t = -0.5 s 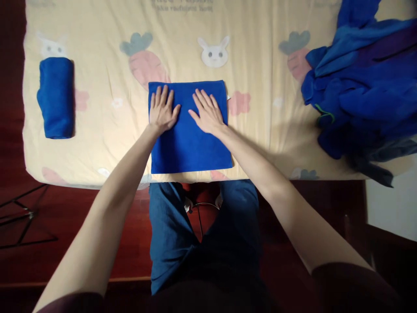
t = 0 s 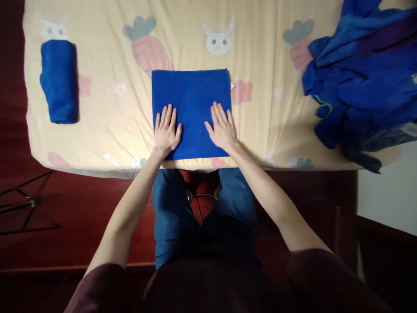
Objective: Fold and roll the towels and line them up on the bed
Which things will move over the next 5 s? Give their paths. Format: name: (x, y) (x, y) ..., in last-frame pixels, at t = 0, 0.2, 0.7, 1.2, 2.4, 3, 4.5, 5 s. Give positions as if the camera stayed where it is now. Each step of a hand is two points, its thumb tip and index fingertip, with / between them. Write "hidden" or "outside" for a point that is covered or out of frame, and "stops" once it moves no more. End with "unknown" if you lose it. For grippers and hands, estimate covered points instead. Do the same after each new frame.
left hand: (186, 127)/(181, 109) (193, 138)/(193, 120) (166, 166)/(167, 149) (160, 157)/(168, 147) (155, 147)/(157, 148) (157, 149)/(157, 153) (162, 150)/(162, 143) (160, 148)/(160, 143)
right hand: (205, 125)/(208, 107) (203, 133)/(203, 114) (223, 164)/(219, 148) (228, 157)/(218, 142) (231, 138)/(230, 143) (231, 137)/(229, 143) (236, 145)/(230, 134) (235, 145)/(230, 136)

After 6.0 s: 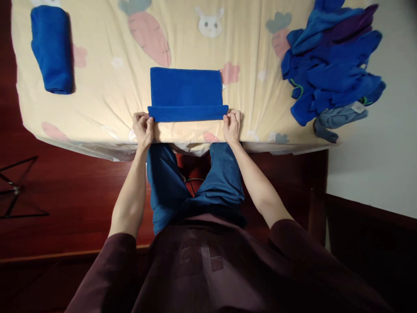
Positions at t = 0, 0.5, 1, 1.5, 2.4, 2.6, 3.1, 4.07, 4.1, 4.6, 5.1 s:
blue towel: (187, 96) (187, 101) (188, 102) (186, 102) (185, 102) (186, 102) (188, 107) (188, 111) (188, 111) (187, 110) (189, 118)
left hand: (152, 116)/(151, 121) (152, 115)/(150, 122) (154, 118)/(149, 125) (147, 116)/(144, 115) (163, 124)/(155, 110) (160, 120)/(155, 112) (153, 116)/(152, 122) (156, 126)/(151, 121) (156, 128)/(151, 120) (161, 125)/(167, 109) (156, 127)/(155, 117)
right hand: (225, 115)/(222, 116) (224, 117)/(222, 121) (225, 119)/(225, 126) (227, 119)/(225, 112) (220, 124)/(214, 112) (221, 125)/(214, 112) (223, 116)/(224, 107) (225, 116)/(227, 112) (226, 117)/(226, 112) (220, 121)/(211, 109) (222, 118)/(221, 116)

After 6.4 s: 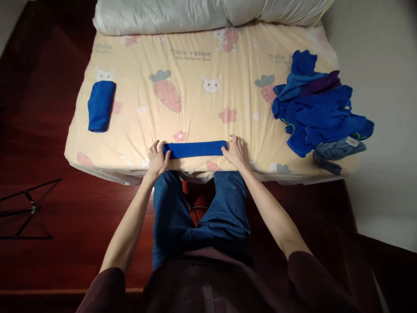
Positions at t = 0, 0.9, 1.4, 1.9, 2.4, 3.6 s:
blue towel: (195, 150) (194, 149) (195, 148) (164, 119) (89, 99) (101, 103)
left hand: (171, 151)/(166, 141) (170, 165)/(165, 159) (178, 142)/(175, 149) (147, 110)/(147, 111) (49, 83)/(58, 78) (129, 137)/(129, 123)
right hand: (222, 145)/(229, 134) (217, 148)/(216, 136) (219, 153)/(212, 143) (185, 148)/(186, 142) (117, 133)/(118, 129) (164, 167)/(172, 149)

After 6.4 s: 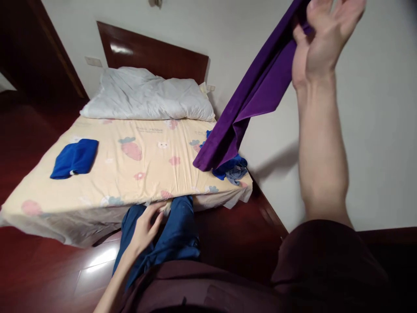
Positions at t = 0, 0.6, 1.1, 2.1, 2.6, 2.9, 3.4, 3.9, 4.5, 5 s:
purple towel: (257, 91) (234, 105) (185, 165) (155, 210) (148, 226) (137, 240) (142, 236) (148, 249) (142, 251) (130, 213)
left hand: (163, 213)/(166, 205) (171, 157)/(174, 150) (144, 156)/(147, 157) (133, 215)/(137, 213) (78, 280)/(98, 269) unknown

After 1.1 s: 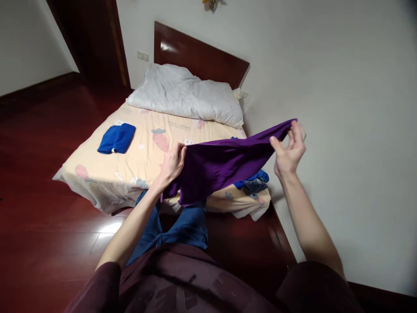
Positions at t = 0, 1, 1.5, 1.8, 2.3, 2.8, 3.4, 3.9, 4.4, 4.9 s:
purple towel: (218, 165) (185, 199) (180, 210) (163, 219) (169, 217) (166, 231) (162, 230) (161, 195) (164, 181) (177, 193)
left hand: (187, 149)/(188, 151) (169, 198)/(170, 197) (121, 237)/(134, 234) unknown

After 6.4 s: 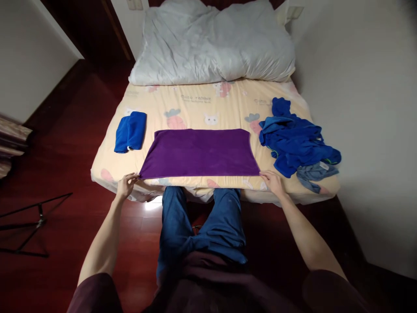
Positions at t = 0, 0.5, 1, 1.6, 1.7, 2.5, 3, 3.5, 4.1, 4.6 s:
left hand: (138, 178)/(140, 177) (136, 179)/(137, 178) (157, 164)/(156, 157) (185, 162)/(180, 153) (176, 160)/(170, 151) (166, 160)/(162, 147) (167, 161)/(163, 146) (164, 160)/(159, 151) (155, 134)/(151, 133) (170, 134)/(168, 128)
right hand: (261, 175)/(258, 176) (264, 179)/(260, 179) (247, 164)/(245, 154) (212, 159)/(215, 151) (230, 156)/(234, 148) (248, 132)/(248, 130) (230, 137)/(233, 130) (200, 163)/(203, 153) (200, 166)/(203, 157) (200, 166)/(203, 157)

